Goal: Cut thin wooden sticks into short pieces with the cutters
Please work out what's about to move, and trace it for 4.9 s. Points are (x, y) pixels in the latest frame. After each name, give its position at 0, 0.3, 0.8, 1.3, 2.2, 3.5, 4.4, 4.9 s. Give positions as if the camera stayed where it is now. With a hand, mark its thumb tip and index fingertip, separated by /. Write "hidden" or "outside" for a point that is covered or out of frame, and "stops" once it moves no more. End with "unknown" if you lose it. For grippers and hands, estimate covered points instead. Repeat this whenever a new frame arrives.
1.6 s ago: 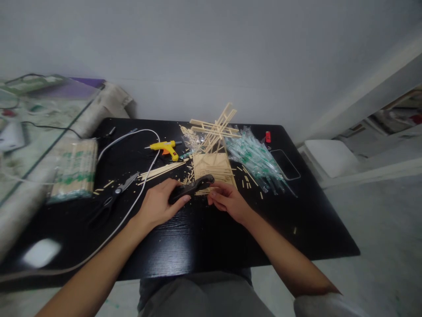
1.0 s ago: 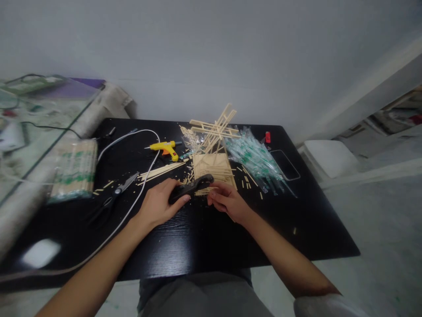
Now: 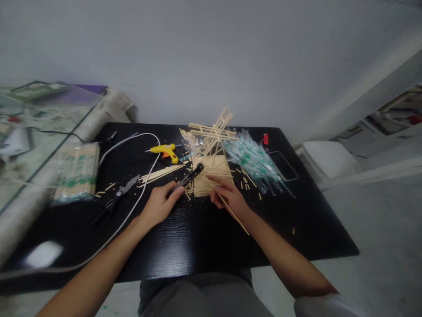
black cutters: (187, 180) (187, 180) (158, 166) (137, 167) (144, 165) (181, 183) (190, 203) (182, 194)
thin wooden stick: (232, 213) (211, 221) (192, 183) (177, 184) (186, 194) (191, 201) stops
left hand: (183, 188)/(177, 199) (183, 188)/(184, 198) (174, 181)/(170, 180) (159, 173)/(158, 178) (163, 173)/(163, 180) (182, 190)/(181, 185) (176, 208)/(186, 193) (181, 203)/(180, 193)
right hand: (213, 187)/(205, 175) (213, 186)/(215, 179) (217, 179)/(226, 181) (211, 192)/(210, 185) (211, 191)/(206, 189) (197, 214)/(195, 212) (192, 212)/(189, 199) (193, 213)/(191, 194)

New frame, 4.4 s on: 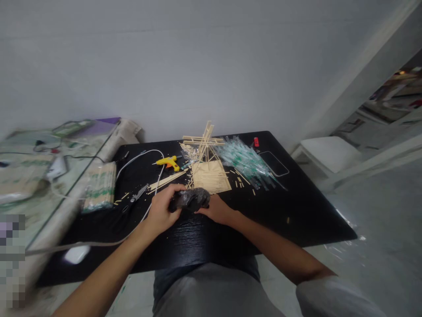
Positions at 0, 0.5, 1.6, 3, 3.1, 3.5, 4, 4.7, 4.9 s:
black cutters: (189, 200) (181, 192) (184, 210) (180, 192) (183, 189) (191, 191) (192, 193) (193, 201) (193, 201)
thin wooden stick: (192, 201) (192, 201) (188, 198) (182, 177) (184, 173) (188, 171) (188, 175) (186, 180) (187, 180)
left hand: (177, 205)/(185, 191) (181, 200)/(180, 192) (171, 220)/(173, 208) (181, 197)/(176, 193) (185, 194)/(180, 193) (190, 191)/(184, 199) (189, 195)/(184, 200) (188, 204)/(191, 201) (187, 203)/(191, 204)
right hand: (194, 212)/(191, 201) (195, 212)/(193, 196) (197, 212)/(193, 196) (201, 210)/(202, 206) (200, 209)/(200, 200) (203, 193)/(202, 196) (201, 196)/(201, 196) (202, 205)/(204, 213) (202, 204)/(203, 213)

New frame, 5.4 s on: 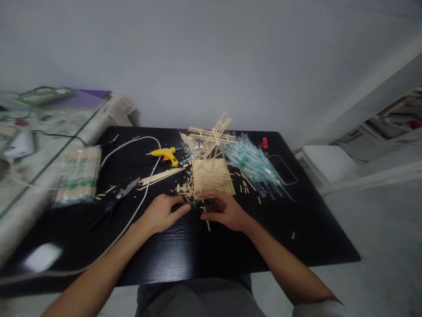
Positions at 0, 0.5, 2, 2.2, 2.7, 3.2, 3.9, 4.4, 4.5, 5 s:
black cutters: (193, 203) (187, 201) (188, 200) (192, 209) (189, 206) (168, 205) (174, 212) (174, 211) (175, 210) (182, 182)
thin wooden stick: (206, 217) (207, 216) (194, 216) (193, 213) (191, 209) (189, 204) (188, 204) hidden hidden hidden
left hand: (189, 205)/(184, 212) (186, 201)/(173, 211) (194, 205)/(191, 211) (191, 209)/(194, 210) (191, 211)/(194, 206) (169, 211)/(169, 204) (163, 218)/(165, 203) (157, 218)/(161, 213) (158, 217)/(161, 212) (184, 187)/(179, 181)
right hand: (203, 220)/(198, 196) (202, 217)/(197, 193) (190, 217)/(192, 216) (191, 212)/(191, 211) (191, 212)/(190, 207) (191, 213)/(191, 199) (194, 212)/(190, 201) (192, 213)/(191, 201) (192, 213)/(191, 199) (204, 203)/(204, 202)

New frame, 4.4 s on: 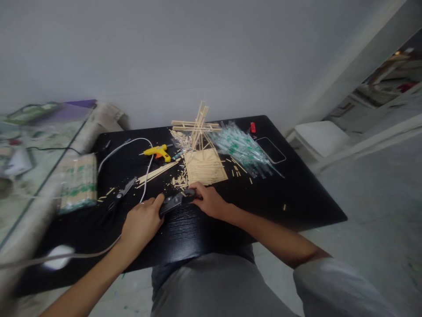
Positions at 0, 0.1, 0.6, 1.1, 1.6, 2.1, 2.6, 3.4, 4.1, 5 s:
black cutters: (173, 203) (174, 202) (176, 175) (184, 181) (187, 185) (188, 185) (186, 189) (182, 182) (179, 177) (181, 178)
thin wooden stick: hidden hidden hidden (202, 185) (203, 189) (203, 193) (203, 199) (205, 198) (201, 199) hidden
left hand: (158, 211)/(161, 206) (159, 210)/(161, 206) (178, 179)/(174, 175) (181, 183)/(177, 192) (185, 187)/(180, 192) (186, 188)/(177, 194) (183, 189)/(178, 196) (178, 180)/(169, 195) (173, 178)/(168, 194) (175, 178)/(171, 195)
right hand: (190, 202)/(187, 191) (189, 202)/(186, 190) (200, 192)/(200, 191) (199, 194)/(196, 182) (196, 187)/(195, 191) (196, 186)/(196, 189) (197, 195)/(193, 183) (198, 193)/(193, 177) (194, 198)/(194, 184) (203, 195)/(198, 193)

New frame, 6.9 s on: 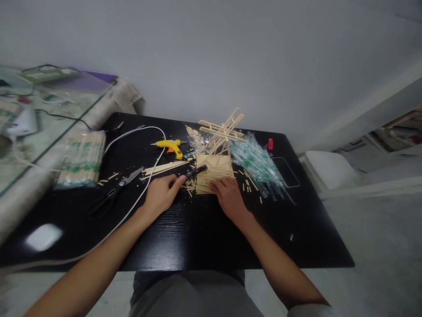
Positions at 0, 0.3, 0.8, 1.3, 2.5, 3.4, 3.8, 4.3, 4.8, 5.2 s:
black cutters: (189, 175) (178, 165) (164, 163) (162, 162) (159, 160) (158, 163) (161, 163) (166, 165) (183, 179) (182, 178)
thin wooden stick: hidden hidden hidden hidden (175, 169) (175, 169) (175, 169) (176, 166) (207, 179) (212, 179)
left hand: (183, 177)/(175, 191) (179, 170)/(170, 179) (163, 170)/(158, 167) (162, 170)/(157, 169) (159, 168)/(154, 169) (159, 171)/(153, 170) (159, 172)/(153, 172) (162, 171)/(158, 170) (178, 184)/(179, 182) (177, 183)/(180, 179)
right hand: (212, 186)/(209, 184) (213, 187)/(206, 188) (213, 186)/(208, 187) (214, 186)/(211, 188) (214, 186)/(211, 188) (214, 187)/(210, 188) (214, 187)/(211, 188) (214, 186)/(210, 188) (209, 191)/(209, 181) (224, 178)/(218, 180)

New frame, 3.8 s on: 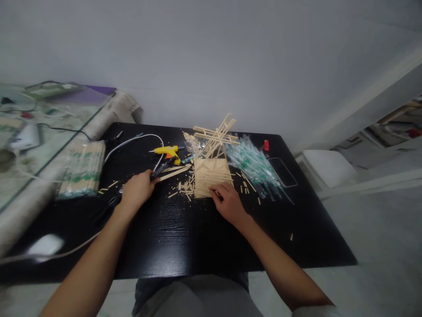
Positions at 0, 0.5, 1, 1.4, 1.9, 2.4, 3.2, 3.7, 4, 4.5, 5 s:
black cutters: (160, 169) (164, 171) (181, 184) (181, 183) (166, 170) (190, 190) (197, 194) stops
thin wooden stick: (173, 174) (175, 172) (205, 183) (210, 182) (201, 206) (219, 216) stops
left hand: (158, 178)/(152, 178) (161, 177)/(157, 176) (177, 189)/(178, 187) (176, 188)/(179, 184) (178, 179)/(174, 183) (194, 196)/(192, 200) (188, 201)/(192, 190) (190, 201)/(192, 195) (190, 202)/(191, 197) (193, 202)/(187, 203) (189, 201)/(185, 203)
right hand: (212, 190)/(209, 192) (212, 190)/(209, 192) (207, 194)/(207, 184) (221, 181)/(216, 183) (203, 210)/(198, 204) (201, 201)/(198, 202) (211, 193)/(209, 200) (211, 192)/(208, 200) (210, 193)/(207, 199) stops

